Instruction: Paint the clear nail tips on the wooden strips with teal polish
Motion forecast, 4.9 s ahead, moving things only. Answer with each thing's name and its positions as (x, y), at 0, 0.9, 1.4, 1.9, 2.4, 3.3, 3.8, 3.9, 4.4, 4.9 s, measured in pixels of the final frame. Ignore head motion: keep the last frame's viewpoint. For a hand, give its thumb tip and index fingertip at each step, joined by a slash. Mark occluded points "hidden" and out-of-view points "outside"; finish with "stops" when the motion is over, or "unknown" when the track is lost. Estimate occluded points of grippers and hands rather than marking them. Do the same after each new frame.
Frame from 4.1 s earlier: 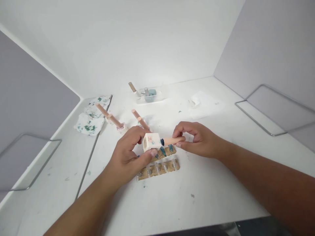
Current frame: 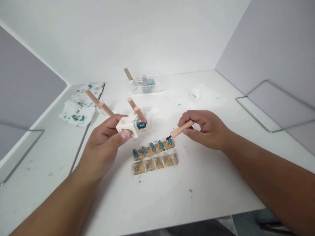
white square bottle of teal polish: (129, 126) (128, 125) (128, 126) (128, 126) (127, 126) (121, 122) (117, 122) (116, 122) (116, 123) (115, 124)
left hand: (129, 131)/(132, 119) (128, 130)/(132, 117) (128, 130)/(131, 118) (127, 130)/(131, 118) (126, 131)/(130, 118) (121, 127)/(126, 118) (117, 126)/(121, 120) (117, 126)/(121, 119) (114, 127)/(120, 118) (115, 128)/(121, 118)
right hand: (187, 130)/(181, 129) (185, 130)/(181, 128) (186, 130)/(182, 129) (189, 132)/(184, 132) stops

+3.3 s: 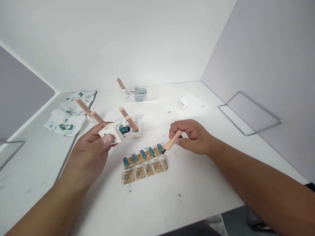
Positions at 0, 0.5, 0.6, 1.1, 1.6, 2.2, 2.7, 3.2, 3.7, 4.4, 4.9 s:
white square bottle of teal polish: (112, 132) (108, 132) (107, 131) (107, 133) stops
peach polish cap with brush: (173, 140) (171, 138) (170, 139) (171, 139) (173, 139) (170, 136) (172, 133) (170, 134) (168, 140) (168, 139) (169, 138)
left hand: (112, 136)/(117, 127) (107, 135)/(112, 130) (108, 135)/(112, 129) (105, 137)/(111, 127) (106, 138)/(112, 128) (106, 136)/(113, 129) (104, 134)/(111, 126) (103, 137)/(110, 126) (106, 137)/(113, 129) stops
right hand: (178, 141)/(174, 140) (177, 139)/(172, 139) (177, 140)/(172, 141) (176, 139)/(171, 139) (178, 138)/(173, 139) (176, 136)/(171, 136) (176, 133)/(172, 133) (175, 134)/(170, 135) (174, 141)/(170, 143) (173, 140)/(170, 140) (175, 139)/(172, 139)

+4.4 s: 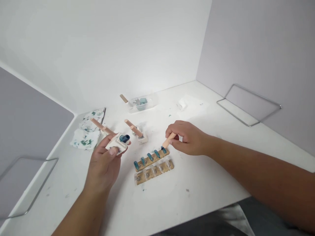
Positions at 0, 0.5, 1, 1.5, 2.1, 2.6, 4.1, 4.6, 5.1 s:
peach polish cap with brush: (169, 140) (170, 139) (169, 140) (171, 150) (171, 146) (171, 144) (171, 140) (173, 138) (172, 132)
right hand: (174, 140)/(171, 141) (175, 139)/(173, 140) (174, 140)/(171, 141) (175, 148)/(174, 151) (177, 145)/(175, 147) (177, 143)/(175, 145) (176, 139)/(174, 141) (177, 136)/(175, 136) (169, 129)/(165, 124)

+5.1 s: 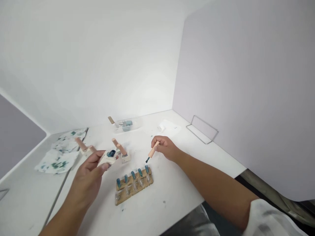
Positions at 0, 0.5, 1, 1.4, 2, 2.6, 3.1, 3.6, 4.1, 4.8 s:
white square bottle of teal polish: (108, 158) (98, 160) (99, 177) (103, 175) (107, 171) stops
peach polish cap with brush: (154, 150) (161, 152) (153, 155) (155, 154) (158, 151) (157, 152) (151, 156) (148, 158) (146, 158) (145, 159)
wooden strip with teal nail tips: (134, 177) (134, 177) (134, 177) (134, 177) (134, 177) (135, 176) (135, 173) (131, 171) (129, 171) (127, 171)
left hand: (110, 161)/(108, 154) (99, 167)/(96, 162) (102, 180)/(97, 182) (106, 180)/(100, 178) (114, 191)/(116, 185) (121, 192)/(122, 185) (122, 189)/(121, 189) (120, 189)/(118, 188) (120, 187)/(118, 186) (118, 187)/(117, 186)
right hand: (151, 147)/(148, 143) (164, 151)/(161, 151) (156, 152)/(153, 154) (158, 153)/(155, 154) (161, 149)/(158, 150) (160, 150)/(158, 151) (156, 155)/(153, 157) (154, 159)/(148, 161) (153, 159)/(146, 161) (152, 160)/(144, 162)

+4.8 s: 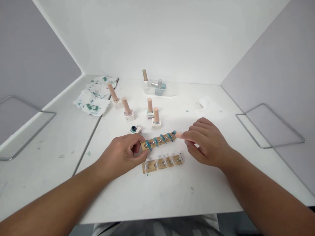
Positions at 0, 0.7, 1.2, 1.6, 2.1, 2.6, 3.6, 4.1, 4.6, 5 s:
peach polish cap with brush: (183, 136) (185, 139) (187, 139) (188, 140) (187, 139) (185, 136) (182, 133) (182, 136) (185, 134) (185, 132)

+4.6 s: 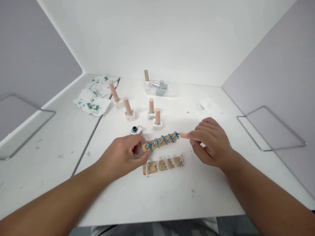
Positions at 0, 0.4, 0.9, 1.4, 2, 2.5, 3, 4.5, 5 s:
right hand: (195, 141)/(187, 139) (195, 139)/(188, 138) (196, 138)/(189, 137) (195, 138)/(189, 137) (194, 140)/(187, 140) (196, 139)/(190, 140) (196, 143)/(189, 143) (198, 138)/(193, 138) (198, 138)/(192, 138)

